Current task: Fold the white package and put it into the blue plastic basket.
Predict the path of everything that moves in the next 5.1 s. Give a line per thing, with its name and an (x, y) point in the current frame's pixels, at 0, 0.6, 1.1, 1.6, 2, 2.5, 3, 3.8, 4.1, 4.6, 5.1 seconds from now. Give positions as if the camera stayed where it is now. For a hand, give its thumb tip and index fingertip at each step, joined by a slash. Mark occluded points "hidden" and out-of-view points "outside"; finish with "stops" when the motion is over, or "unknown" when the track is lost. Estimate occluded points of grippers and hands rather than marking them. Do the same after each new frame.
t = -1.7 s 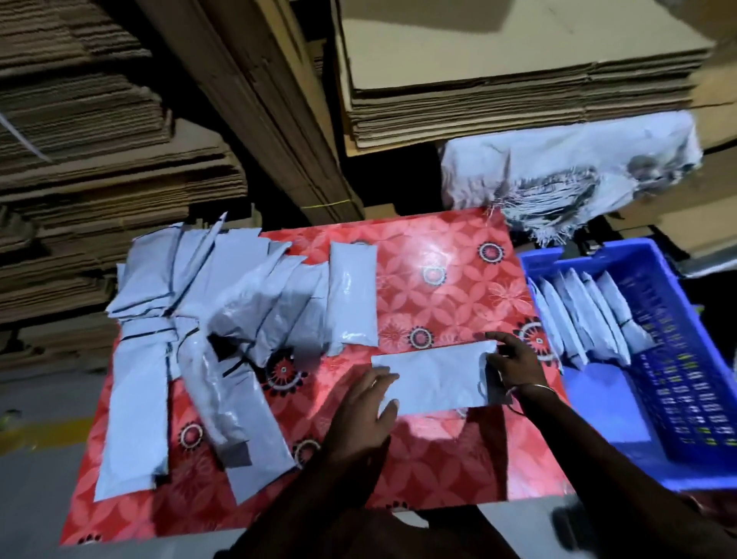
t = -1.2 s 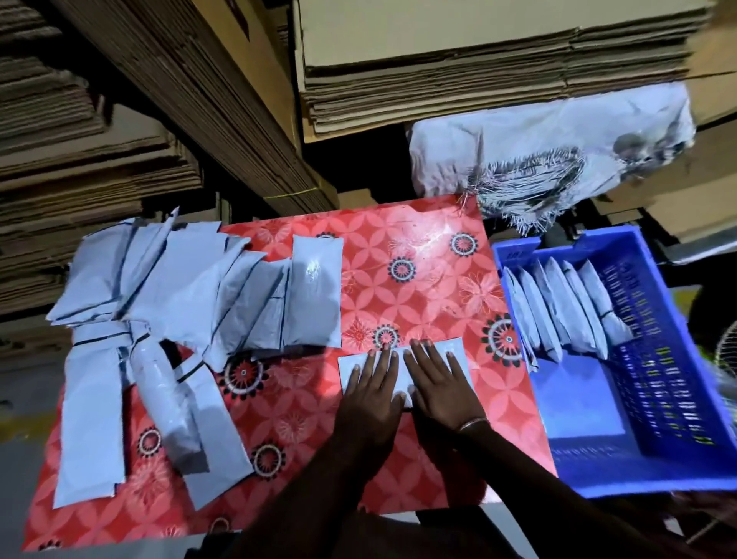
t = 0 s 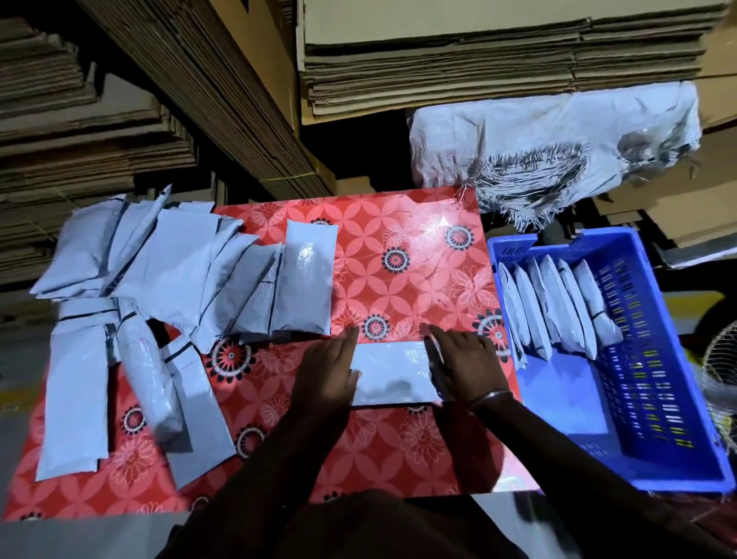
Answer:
white plastic mailer package: (394, 372) (405, 330) (400, 356) (397, 355) (402, 355) (414, 360) (428, 388) (560, 414) (554, 411) (556, 406) (539, 391)
left hand: (356, 378)/(353, 335) (356, 350)/(357, 347) (380, 346)/(381, 324) (382, 348)/(376, 316) (382, 349)/(376, 318) (383, 362)/(376, 328) (418, 373)/(405, 366) (567, 381)/(547, 367) (574, 376)/(565, 387) (563, 353)/(564, 368) (557, 329)/(540, 346)
right hand: (435, 363)/(435, 332) (454, 336)/(459, 329) (418, 347)/(414, 325) (399, 350)/(400, 319) (415, 345)/(424, 311) (463, 355)/(473, 323) (452, 394)/(454, 373) (554, 409)/(557, 385) (551, 383)/(538, 387) (557, 366)/(541, 365) (542, 429)/(540, 394)

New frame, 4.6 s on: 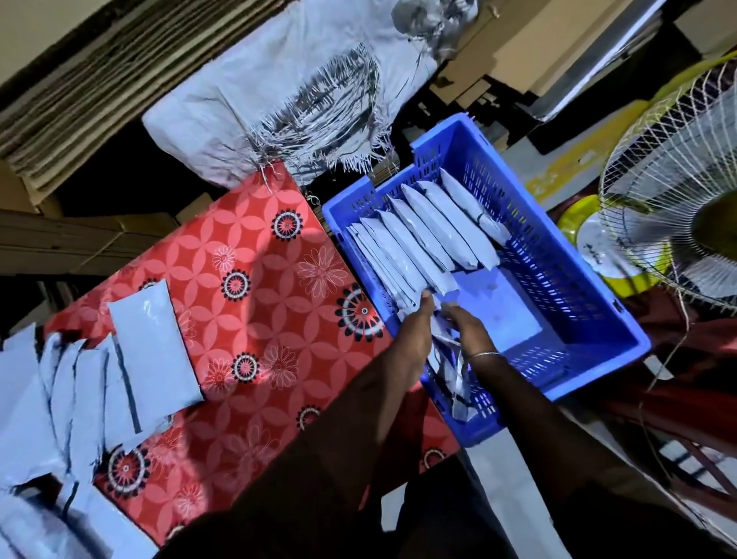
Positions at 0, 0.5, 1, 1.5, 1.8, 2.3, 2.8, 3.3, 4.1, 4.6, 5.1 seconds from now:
white plastic mailer package: (447, 355) (436, 342) (440, 349) (430, 342) (420, 342) (414, 347) stops
white plastic mailer package: (109, 528) (109, 528) (109, 528) (109, 528) (109, 528) (109, 528) (98, 544) (109, 533) (276, 379) (279, 375) (274, 379)
left hand: (432, 298)/(447, 307) (419, 273)/(422, 293) (442, 298)/(423, 313) (419, 286)/(424, 299) (360, 325)/(368, 322) (123, 515)/(136, 497) outside (101, 548)/(127, 537) (249, 414)/(245, 376) (255, 400)/(236, 369) (257, 402)/(232, 371)
right hand: (442, 307)/(431, 311) (462, 371)/(451, 335) (435, 358)/(444, 342) (427, 321)/(430, 310) (416, 306)/(406, 308) (178, 472)/(176, 467) outside/(153, 538) (143, 533)/(135, 531) (293, 339)/(294, 310) (269, 387)/(258, 355) (265, 387)/(262, 346)

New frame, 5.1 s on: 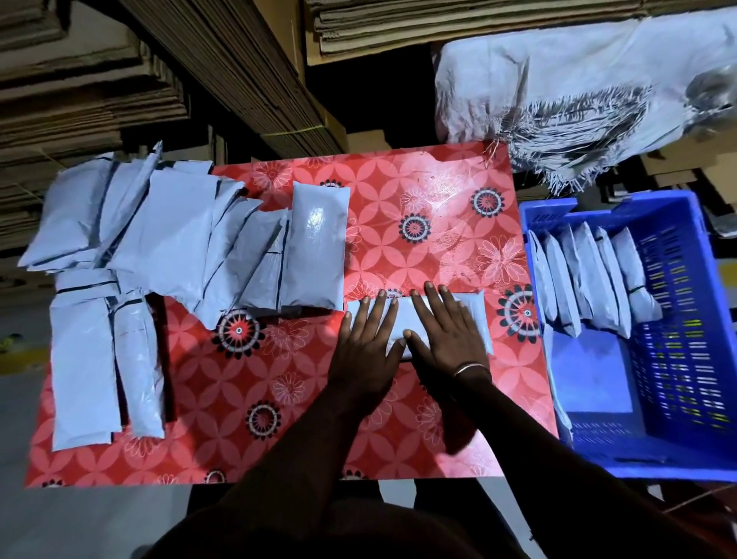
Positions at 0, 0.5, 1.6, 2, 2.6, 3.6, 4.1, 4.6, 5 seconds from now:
white plastic mailer package: (415, 327) (421, 328) (443, 320) (443, 314) (438, 317) (458, 330) (498, 364) (619, 392) (578, 378)
left hand: (400, 338)/(392, 301) (393, 338)/(390, 294) (414, 318)/(419, 284) (420, 315)/(412, 282) (409, 320)/(396, 284) (432, 346)/(411, 319) (488, 353)/(471, 341) (615, 394)/(603, 371) (597, 389)/(579, 395)
right hand: (411, 330)/(421, 293) (453, 326)/(467, 285) (453, 309)/(450, 290) (438, 317)/(431, 285) (455, 315)/(466, 275) (478, 370)/(483, 338) (514, 341)/(512, 325) (613, 354)/(602, 346) (560, 359)/(557, 348)

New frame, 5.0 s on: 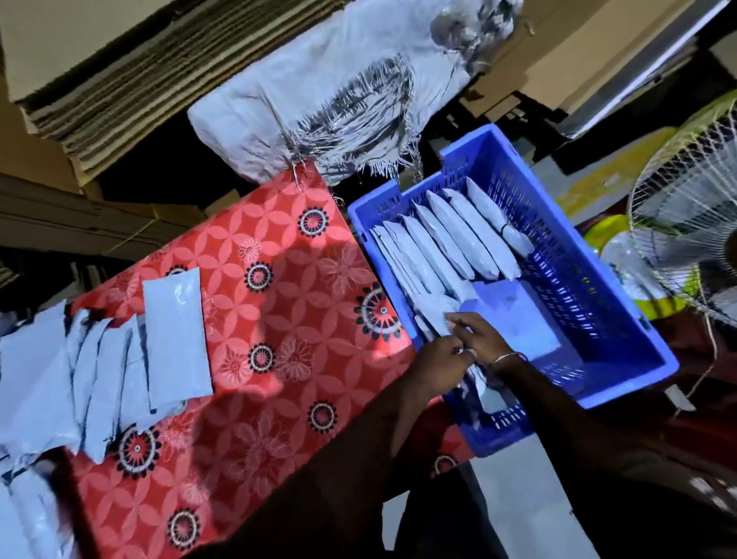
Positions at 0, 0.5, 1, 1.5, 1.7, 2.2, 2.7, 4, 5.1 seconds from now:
white plastic mailer package: (461, 349) (462, 359) (460, 355) (448, 357) (445, 356) (438, 353) stops
white plastic mailer package: (40, 513) (40, 513) (40, 513) (40, 513) (40, 513) (40, 513) (40, 513) (151, 406) (279, 385)
left hand: (475, 354)/(466, 366) (470, 324)/(457, 322) (463, 316)/(451, 326) (370, 353)/(378, 349) (286, 388)/(293, 374) (149, 452)/(144, 458) outside/(43, 551) (192, 512)/(159, 453) (244, 389)/(232, 368)
right hand: (452, 333)/(446, 324) (454, 320)/(458, 312) (475, 340)/(480, 331) (420, 286)/(427, 315) (328, 319)/(344, 338) (128, 429)/(154, 429) (56, 530)/(68, 527) (110, 470)/(152, 420) (262, 376)/(257, 348)

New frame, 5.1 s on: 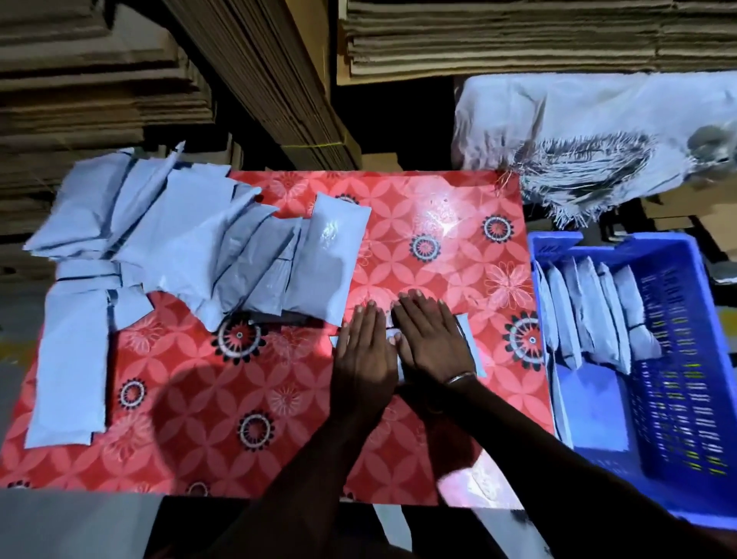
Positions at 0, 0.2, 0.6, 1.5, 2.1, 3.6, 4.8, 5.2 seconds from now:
white plastic mailer package: (403, 352) (403, 353) (404, 355) (415, 375) (428, 346) (429, 348) (506, 424) (602, 430)
left hand: (386, 339)/(379, 314) (387, 338)/(379, 311) (388, 339)/(378, 309) (392, 360)/(376, 327) (407, 361)/(404, 350) (412, 332)/(408, 300) (497, 419)/(507, 405) (620, 439)/(590, 415)
right hand: (402, 336)/(401, 308) (401, 335)/(400, 305) (404, 333)/(401, 304) (419, 369)/(415, 321) (443, 376)/(448, 342) (430, 334)/(427, 303) (540, 406)/(538, 380) (599, 401)/(605, 381)

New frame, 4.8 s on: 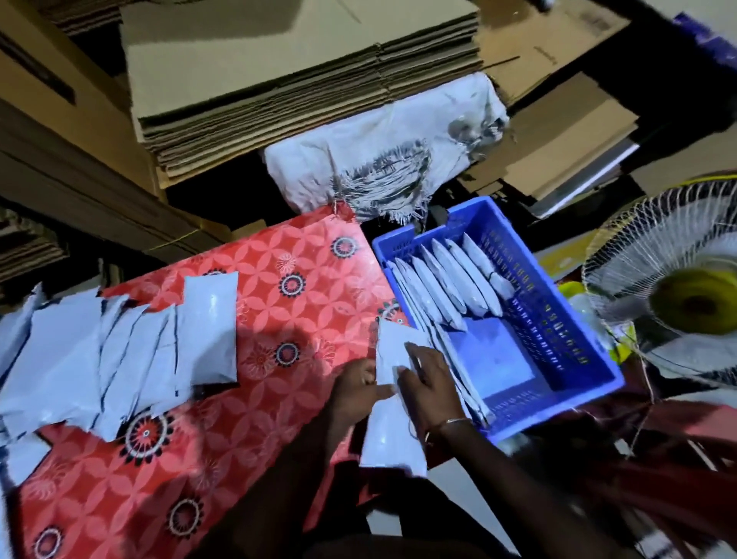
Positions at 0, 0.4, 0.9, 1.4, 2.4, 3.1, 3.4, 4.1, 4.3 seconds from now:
white plastic mailer package: (395, 398) (467, 366) (463, 362) (459, 371) stops
white plastic mailer package: (210, 330) (210, 330) (210, 330) (210, 330) (210, 330) (210, 334) (262, 373) (300, 359) (303, 363)
left hand: (389, 398)/(388, 382) (473, 366)/(453, 359) (464, 349)/(459, 345) (467, 340)/(463, 338) (161, 480)/(163, 471) (149, 497)/(158, 479) (187, 459)/(194, 449) (276, 358)/(275, 325) (281, 361)/(273, 333)
right hand: (401, 369)/(404, 350) (456, 344)/(453, 327) (454, 350)/(450, 331) (457, 359)/(456, 339) (195, 416)/(196, 409) (230, 382)/(232, 375) (307, 391)/(305, 381) (293, 348)/(289, 325) (299, 360)/(294, 332)

